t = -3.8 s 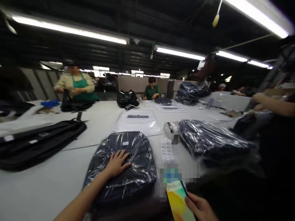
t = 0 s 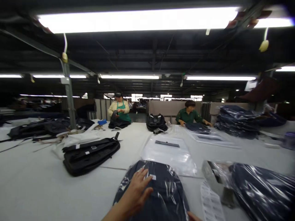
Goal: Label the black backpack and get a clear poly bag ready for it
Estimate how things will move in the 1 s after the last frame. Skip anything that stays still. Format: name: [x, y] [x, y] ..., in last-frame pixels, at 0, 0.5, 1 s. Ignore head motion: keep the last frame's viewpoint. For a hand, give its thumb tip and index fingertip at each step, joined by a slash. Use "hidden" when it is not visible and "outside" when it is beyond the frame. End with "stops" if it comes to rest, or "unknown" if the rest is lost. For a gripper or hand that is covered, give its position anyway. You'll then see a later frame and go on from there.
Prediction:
dark backpack wrapped in plastic: [152, 193] [152, 167] [150, 169]
left hand: [151, 192]/[152, 179] [155, 161]/[150, 162] [154, 161]/[149, 164]

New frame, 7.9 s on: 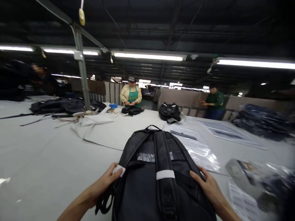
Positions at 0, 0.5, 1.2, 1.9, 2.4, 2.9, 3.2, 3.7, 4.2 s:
black backpack: [159, 181] outside outside outside outside [188, 182] [184, 179] [185, 173] [185, 174]
paper hang tags: [145, 134] [176, 148] [176, 148] [176, 148] [176, 148] [176, 148] [176, 148] [179, 141] [177, 145]
right hand: [191, 170]/[190, 166] outside outside [198, 209]/[192, 200] outside [215, 180]/[211, 176] [198, 166]/[196, 166] [200, 164]/[196, 161] [199, 165]/[198, 166]

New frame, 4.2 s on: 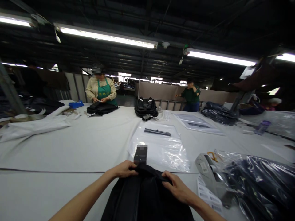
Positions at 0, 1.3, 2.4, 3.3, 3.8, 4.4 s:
black backpack: [147, 200] [149, 205] [149, 204] [149, 200] [149, 197] [147, 186]
paper hang tags: [141, 155] [154, 161] [154, 160] [151, 156] [144, 158] [141, 157]
left hand: [138, 174]/[136, 175] [148, 190]/[152, 186] [147, 177]/[143, 178] [141, 169]/[139, 173] stops
right hand: [164, 182]/[163, 182] [158, 185]/[157, 185] [167, 180]/[166, 180] [164, 154]/[164, 162] [150, 152]/[152, 155] [146, 156]/[147, 157]

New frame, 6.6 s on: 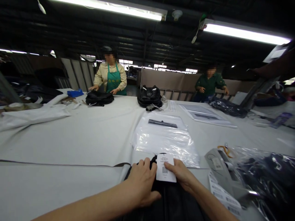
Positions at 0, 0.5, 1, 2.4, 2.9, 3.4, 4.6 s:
black backpack: [159, 201] [158, 196] [160, 206] outside outside [164, 183] [165, 158]
paper hang tags: [166, 168] [153, 188] [139, 170] [159, 179] stops
left hand: [156, 194]/[154, 167] [145, 174]/[144, 175] [152, 199]/[151, 176] outside unknown
right hand: [163, 164]/[162, 163] [156, 185]/[153, 186] [156, 171]/[155, 180] outside unknown

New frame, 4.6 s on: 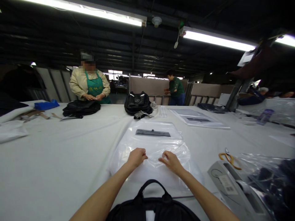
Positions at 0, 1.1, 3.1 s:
black backpack: [152, 211] [152, 211] outside
clear poly bag: [153, 157] [156, 168] [153, 175]
left hand: [147, 157]/[144, 157] [115, 153]/[115, 152] outside
right hand: [160, 157]/[164, 159] [199, 163]/[203, 164] outside

